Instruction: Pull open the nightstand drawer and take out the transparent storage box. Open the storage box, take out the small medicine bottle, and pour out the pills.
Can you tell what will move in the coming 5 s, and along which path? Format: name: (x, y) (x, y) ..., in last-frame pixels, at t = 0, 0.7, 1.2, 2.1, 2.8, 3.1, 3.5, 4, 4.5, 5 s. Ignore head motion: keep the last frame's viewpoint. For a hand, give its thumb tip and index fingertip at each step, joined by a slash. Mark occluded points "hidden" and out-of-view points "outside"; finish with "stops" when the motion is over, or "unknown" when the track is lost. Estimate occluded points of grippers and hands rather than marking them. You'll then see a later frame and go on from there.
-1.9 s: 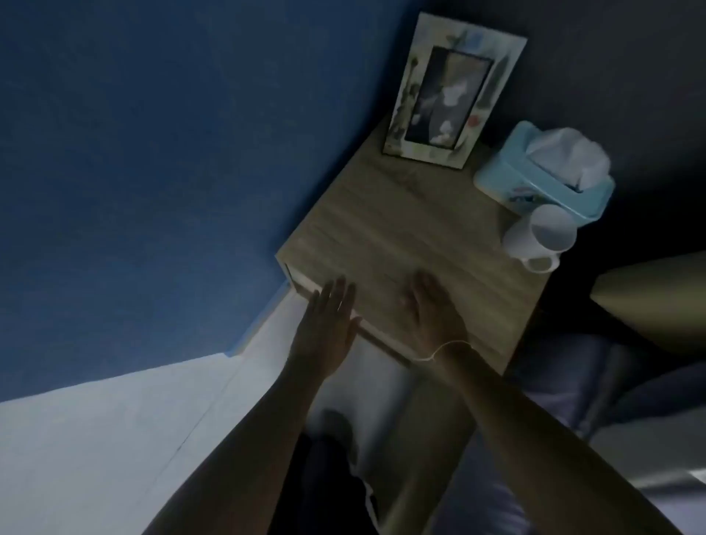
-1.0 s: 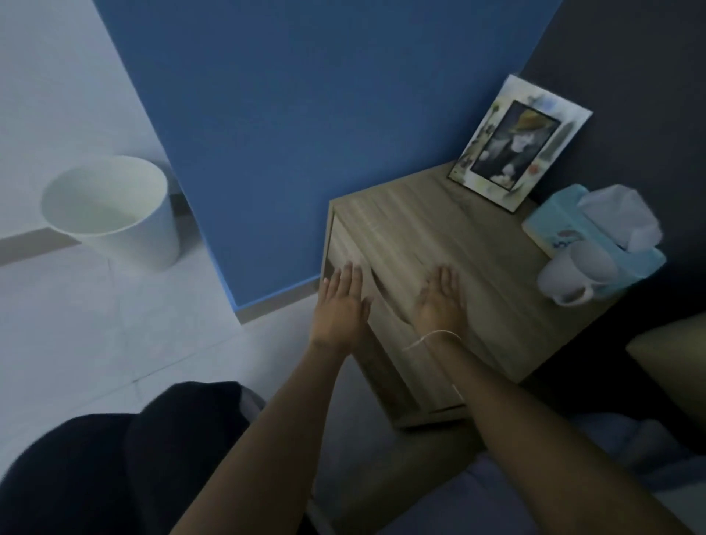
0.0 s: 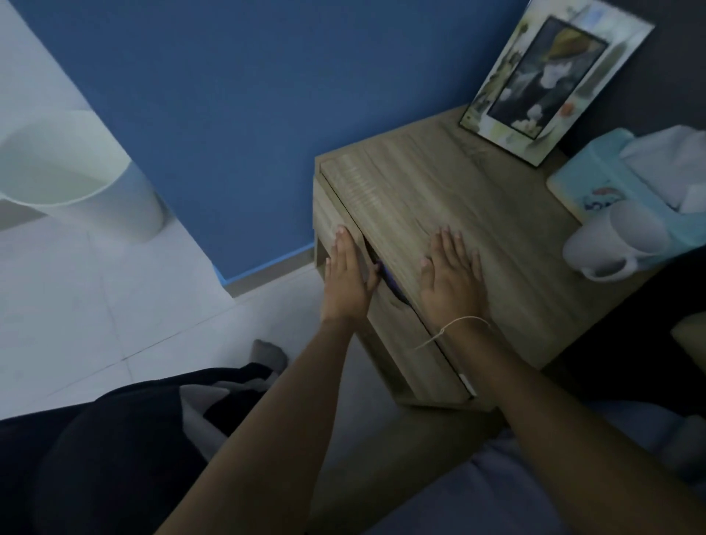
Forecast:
wooden nightstand drawer: (386, 309) (355, 320) (352, 318) (342, 325) stops
transparent storage box with blue handle: hidden (306, 374) (306, 374) (306, 374) (306, 374) (297, 341) (299, 343) (348, 304) (526, 196) (610, 144)
left hand: (379, 264)/(343, 229) (290, 305)/(265, 261) (258, 290)/(249, 248) (267, 290)/(246, 251) (318, 271)/(299, 237) (323, 272)/(299, 253) (326, 251)/(296, 235) (321, 136)/(277, 131) (405, 167)/(367, 141) (403, 218)/(408, 173)
right hand: (428, 259)/(440, 230) (428, 259)/(439, 231) (429, 263)/(436, 234) (427, 260)/(434, 236) (302, 371)/(343, 309) (302, 385)/(349, 308) (305, 370)/(356, 289) (329, 308)/(390, 190) (451, 273)/(481, 173) (452, 254)/(488, 205)

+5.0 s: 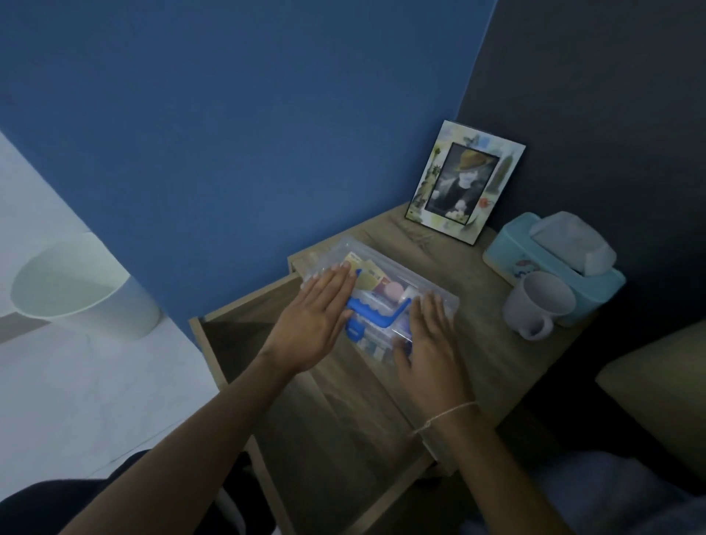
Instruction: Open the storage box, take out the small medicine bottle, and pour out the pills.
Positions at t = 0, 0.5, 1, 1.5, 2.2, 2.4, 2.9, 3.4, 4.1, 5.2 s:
transparent storage box with blue handle: (378, 300) (371, 263) (388, 251) (389, 248) (386, 249) (386, 250) (387, 250) (388, 248) (394, 254) (392, 260)
left hand: (350, 308)/(351, 272) (351, 269)/(346, 238) (346, 260)/(345, 229) (349, 257)/(349, 224) (371, 269)/(377, 284) (372, 270)/(384, 284) (374, 274)/(381, 284) (355, 282)/(338, 264) (357, 219)/(351, 180) (385, 236)/(392, 226)
right hand: (393, 333)/(416, 290) (387, 290)/(409, 252) (409, 284)/(432, 249) (413, 277)/(436, 241) (412, 274)/(423, 242) (413, 274)/(423, 242) (412, 274)/(423, 242) (414, 275)/(437, 238) (444, 217)/(483, 194) (439, 331)/(467, 311)

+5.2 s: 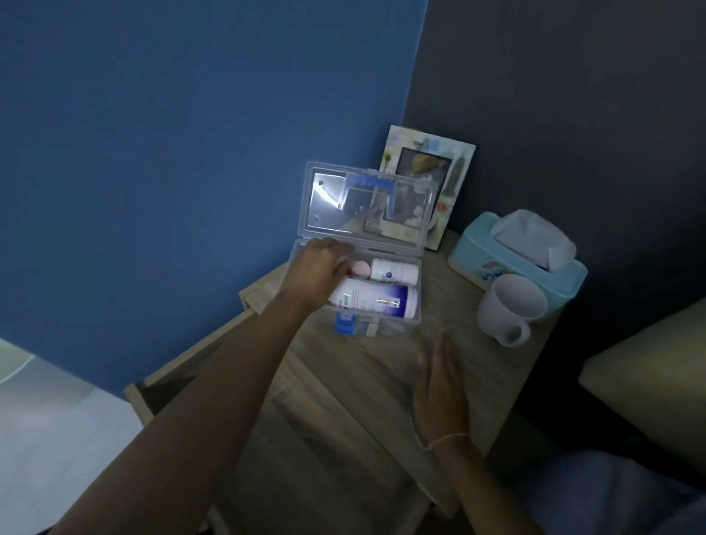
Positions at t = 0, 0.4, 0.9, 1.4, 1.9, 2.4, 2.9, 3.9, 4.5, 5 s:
small clear medicine bottle with pills: hidden hidden hidden (352, 261) (354, 402) (365, 452) (372, 429) (390, 410) (418, 397) (424, 414)
pink round bottle cap: (360, 269) (362, 269) (363, 269) (352, 254) (354, 387) (365, 430) (372, 409) (386, 392) (400, 366) (383, 393)
left hand: (345, 259)/(351, 246) (366, 268)/(364, 266) (371, 276)/(358, 260) (359, 256)/(358, 244) (365, 400)/(360, 377) (369, 449)/(373, 410) (388, 422)/(362, 399) (406, 395)/(371, 390) (413, 386)/(402, 361) (388, 408)/(391, 380)
right hand: (417, 355)/(443, 328) (400, 367)/(421, 337) (399, 369)/(420, 339) (400, 369)/(420, 338) (381, 381)/(372, 374) (377, 433)/(360, 433) (384, 413)/(357, 411) (400, 398)/(373, 398) (426, 397)/(406, 382) (412, 417)/(421, 397)

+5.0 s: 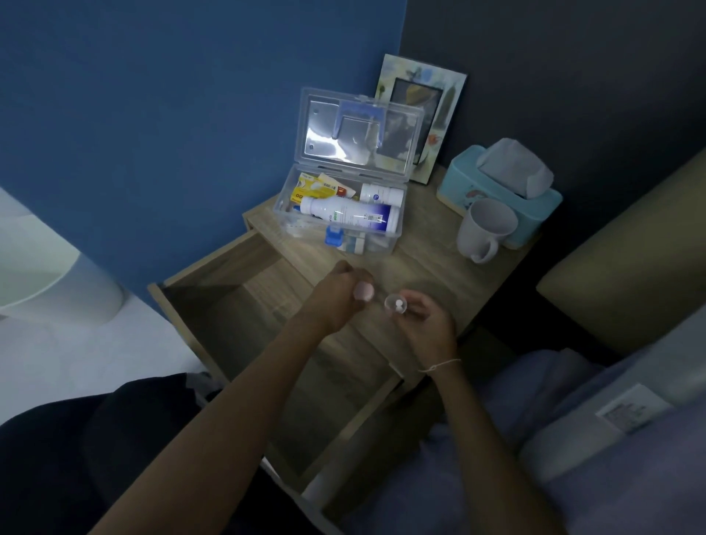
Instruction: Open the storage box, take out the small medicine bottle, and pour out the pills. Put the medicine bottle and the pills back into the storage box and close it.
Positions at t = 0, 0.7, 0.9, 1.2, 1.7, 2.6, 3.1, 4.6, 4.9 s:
small clear medicine bottle with pills: (396, 304) (411, 305) stops
pink round bottle cap: (364, 291) (381, 303) (382, 301) (385, 294) stops
white mug: (485, 228) (485, 228) (485, 228) (485, 228) (485, 228) (484, 230) (451, 256) (427, 259) (427, 259)
left hand: (367, 301)/(371, 281) (387, 308)/(383, 286) (385, 310)/(384, 296) (375, 321)/(386, 292) (381, 302)/(385, 273) (373, 272)/(371, 225) (374, 273)/(371, 225) (304, 190)/(284, 163) (297, 202)/(280, 175)
right hand: (387, 310)/(395, 295) (402, 312)/(412, 297) (397, 312)/(415, 292) (400, 313)/(412, 296) (413, 296)/(450, 277) (478, 241)/(469, 245) (448, 272)/(438, 277) (369, 185)/(407, 174) (373, 185)/(393, 187)

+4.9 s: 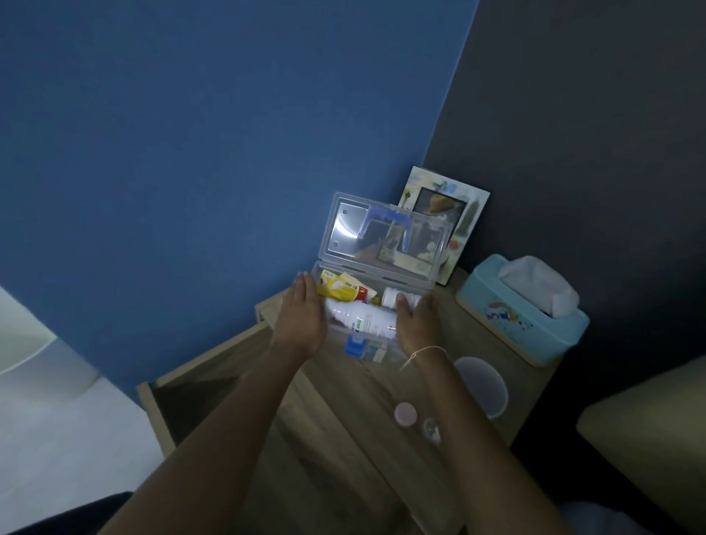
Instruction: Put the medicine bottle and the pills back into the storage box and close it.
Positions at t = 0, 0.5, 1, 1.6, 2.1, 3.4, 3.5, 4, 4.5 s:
left hand: (318, 304)/(303, 273) (320, 302)/(305, 275) (296, 263)/(288, 246) (323, 290)/(302, 268) (326, 304)/(306, 267) (355, 344)/(335, 302) (353, 337)/(334, 302) (352, 342)/(335, 301) (346, 325)/(331, 289)
right hand: (399, 295)/(418, 295) (452, 231)/(428, 241) (431, 282)/(433, 271) (410, 331)/(421, 297) (386, 325)/(409, 275) (393, 344)/(405, 282) (393, 343)/(404, 282) (393, 343)/(404, 281) (380, 330)/(401, 283)

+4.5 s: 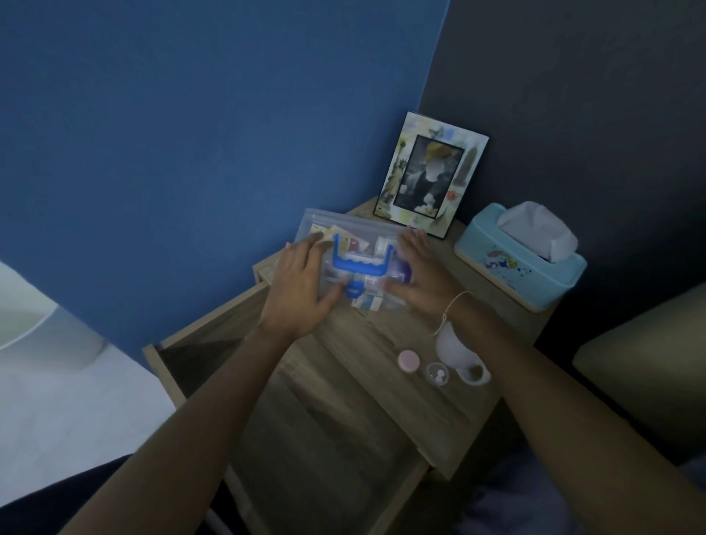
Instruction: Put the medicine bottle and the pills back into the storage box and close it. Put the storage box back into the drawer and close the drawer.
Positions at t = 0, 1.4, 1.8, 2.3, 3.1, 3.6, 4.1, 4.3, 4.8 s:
wooden nightstand drawer: (293, 417) (293, 417) (293, 417) (293, 417) (293, 417) (301, 414) (310, 404) (325, 397) (331, 382)
transparent storage box with blue handle: (355, 259) (241, 410) (267, 416) (276, 409) (273, 418) stops
left hand: (347, 276)/(329, 243) (213, 337)/(211, 317) (261, 366)/(255, 343) (271, 379)/(252, 332) (263, 380)/(255, 340) (206, 366)/(165, 357) (220, 360)/(183, 348) (240, 355)/(210, 328) (257, 331)/(249, 312)
right hand: (380, 282)/(400, 234) (290, 403)/(334, 353) (291, 435)/(339, 390) (303, 433)/(340, 396) (285, 427)/(296, 382) (312, 315)/(315, 289) (317, 315)/(315, 289) stops

